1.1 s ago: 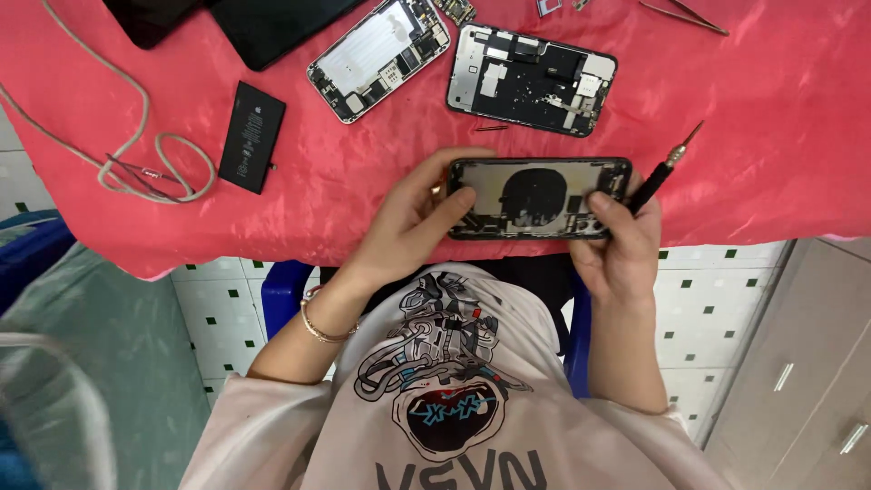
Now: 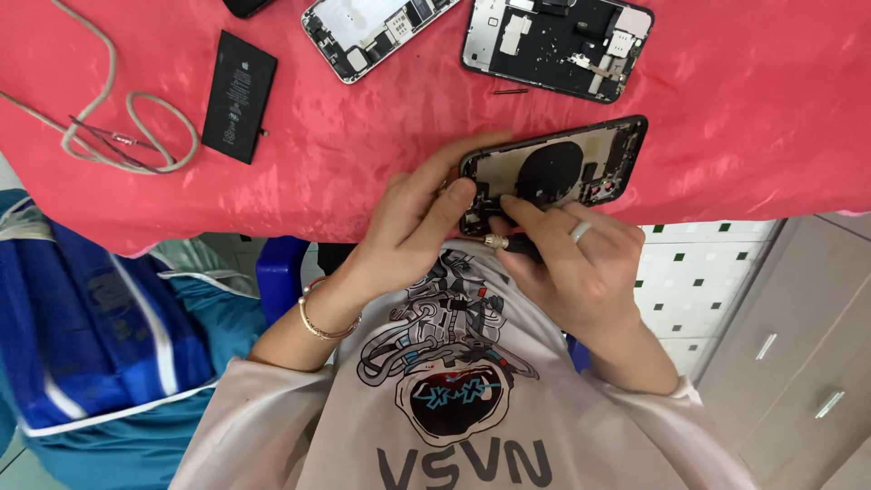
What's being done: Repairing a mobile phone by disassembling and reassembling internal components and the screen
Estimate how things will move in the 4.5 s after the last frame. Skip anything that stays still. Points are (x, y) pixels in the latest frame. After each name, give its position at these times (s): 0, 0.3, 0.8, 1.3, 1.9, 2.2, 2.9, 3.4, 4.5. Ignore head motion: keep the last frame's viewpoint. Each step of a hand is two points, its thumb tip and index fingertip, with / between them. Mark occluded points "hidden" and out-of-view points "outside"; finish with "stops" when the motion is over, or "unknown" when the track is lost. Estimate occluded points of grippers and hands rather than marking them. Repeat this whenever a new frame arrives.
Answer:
opened black phone housing with round charging coil: (553, 177) (551, 185) (555, 203) (564, 211) (572, 216) (578, 213) (579, 209) (578, 213) (565, 209)
black-handled precision screwdriver: (514, 245) (510, 248) (541, 239) (552, 231) (550, 238) (549, 238) (547, 246) (540, 240) (533, 236)
left hand: (471, 180)/(501, 140) (473, 185)/(504, 142) (475, 186)/(512, 147) (484, 192)/(524, 156) (485, 201)/(523, 159) (490, 205)/(528, 160) (487, 209)/(528, 163) (490, 209)/(528, 162) (478, 209)/(515, 158)
right hand: (493, 246)/(510, 200) (493, 236)/(512, 205) (517, 226)/(535, 192) (521, 216)/(535, 186) (518, 223)/(533, 189) (504, 226)/(532, 188) (518, 225)/(531, 190) (520, 219)/(528, 193) (508, 228)/(514, 191)

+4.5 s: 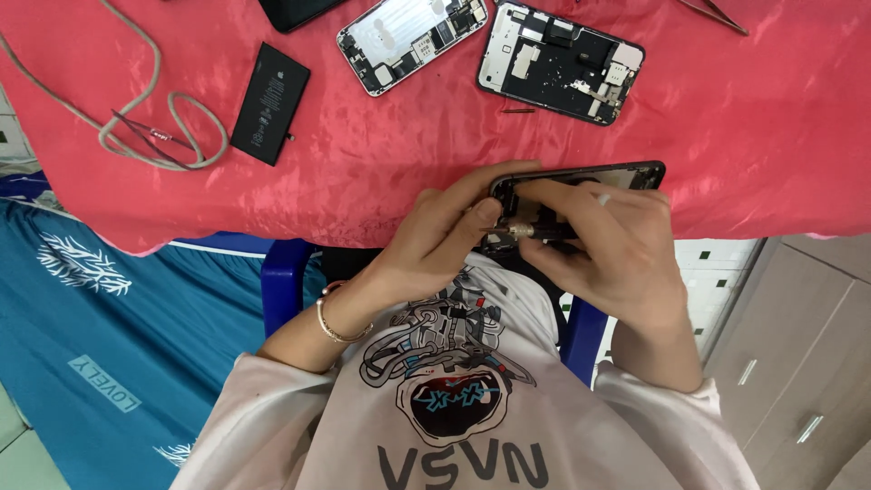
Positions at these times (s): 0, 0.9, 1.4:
black-handled precision screwdriver: (543, 231) (735, 181) (750, 160)
left hand: (497, 203)/(529, 162) (523, 206)/(540, 158) (509, 199)/(540, 173)
right hand: (520, 225)/(527, 190) (681, 171)/(689, 160) (685, 158)/(687, 147)

